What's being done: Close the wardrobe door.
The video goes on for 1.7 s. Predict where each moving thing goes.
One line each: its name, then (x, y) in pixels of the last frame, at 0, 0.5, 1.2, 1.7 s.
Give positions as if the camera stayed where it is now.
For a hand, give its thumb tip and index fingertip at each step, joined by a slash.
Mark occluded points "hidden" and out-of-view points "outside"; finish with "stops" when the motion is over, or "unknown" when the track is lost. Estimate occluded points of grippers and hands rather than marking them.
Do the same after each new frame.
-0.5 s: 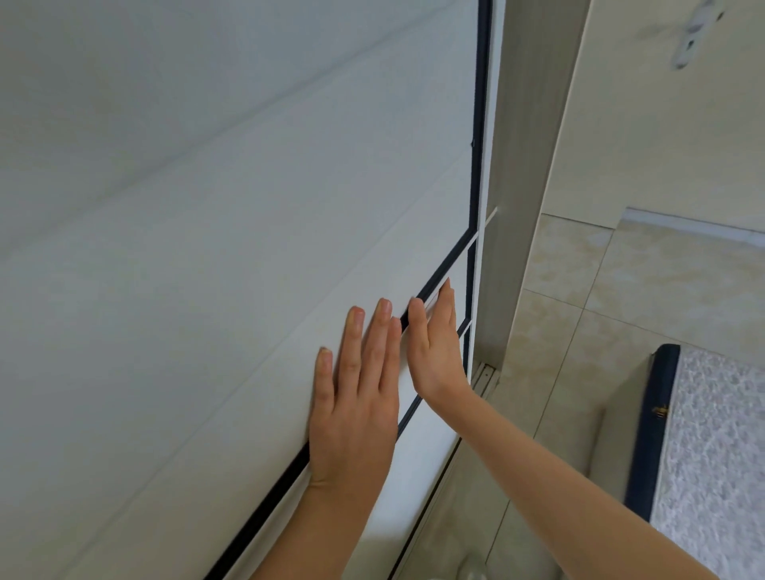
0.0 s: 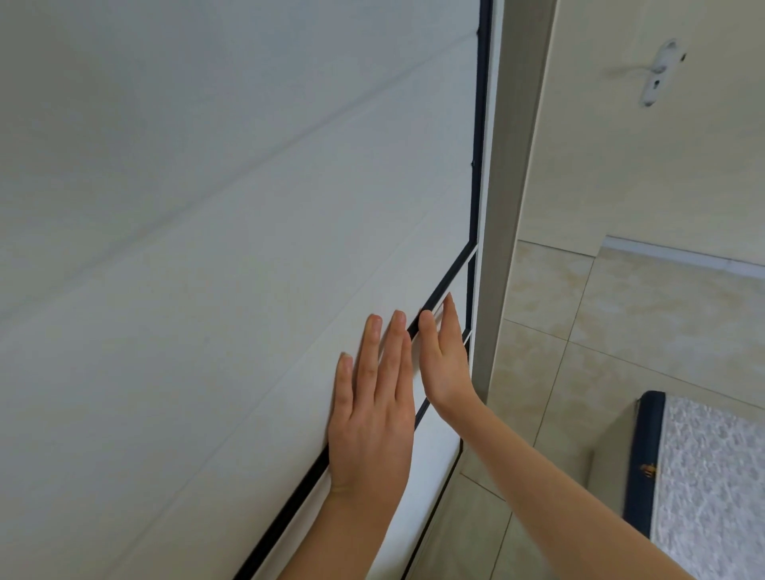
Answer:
white sliding wardrobe door with black trim: (269, 287) (337, 228) (363, 207) (347, 232)
left hand: (396, 380)/(402, 320) (437, 307)/(446, 251) (459, 277)/(465, 224) (471, 283)/(476, 253)
right hand: (427, 309)/(447, 292) (465, 253)/(479, 244) (484, 233)/(493, 223) (496, 253)/(501, 234)

